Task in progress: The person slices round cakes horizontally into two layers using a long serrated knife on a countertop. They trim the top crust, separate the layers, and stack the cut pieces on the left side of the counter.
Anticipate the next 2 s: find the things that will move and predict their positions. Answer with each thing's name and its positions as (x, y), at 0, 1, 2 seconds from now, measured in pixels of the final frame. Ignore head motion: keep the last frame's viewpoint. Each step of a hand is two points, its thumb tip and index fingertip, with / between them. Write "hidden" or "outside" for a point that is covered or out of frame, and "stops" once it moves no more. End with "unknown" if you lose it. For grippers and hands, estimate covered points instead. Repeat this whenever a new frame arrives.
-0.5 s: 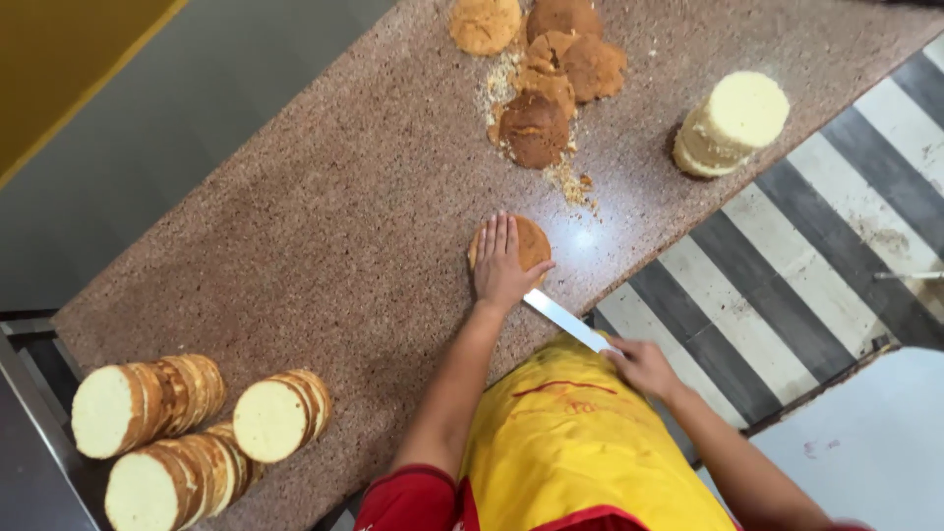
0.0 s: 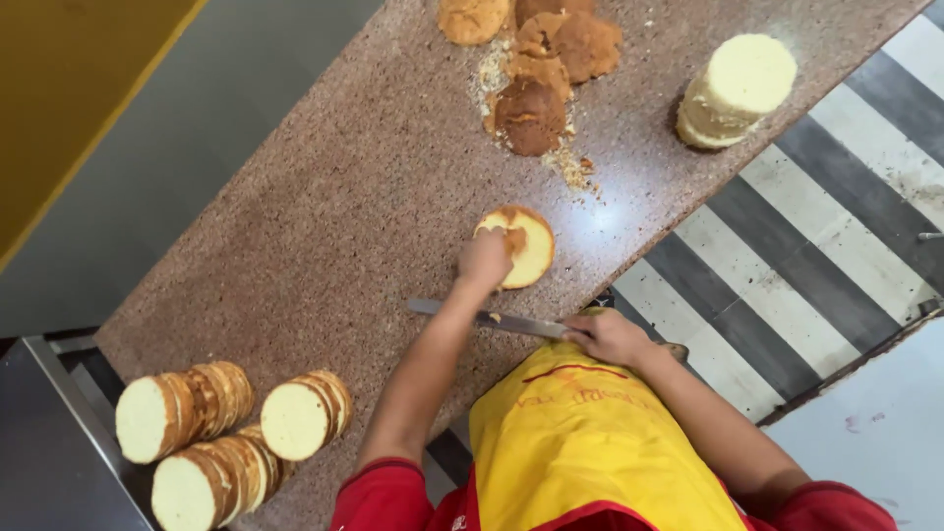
long serrated knife: (499, 320) (538, 268) (473, 280)
thin round cake crust slice: (504, 239) (512, 138) (512, 138)
left hand: (514, 260)/(501, 232) (500, 220)/(477, 212) (507, 232)/(468, 200)
right hand: (564, 341)/(558, 327) (582, 312)/(582, 306) (543, 300)/(544, 303)

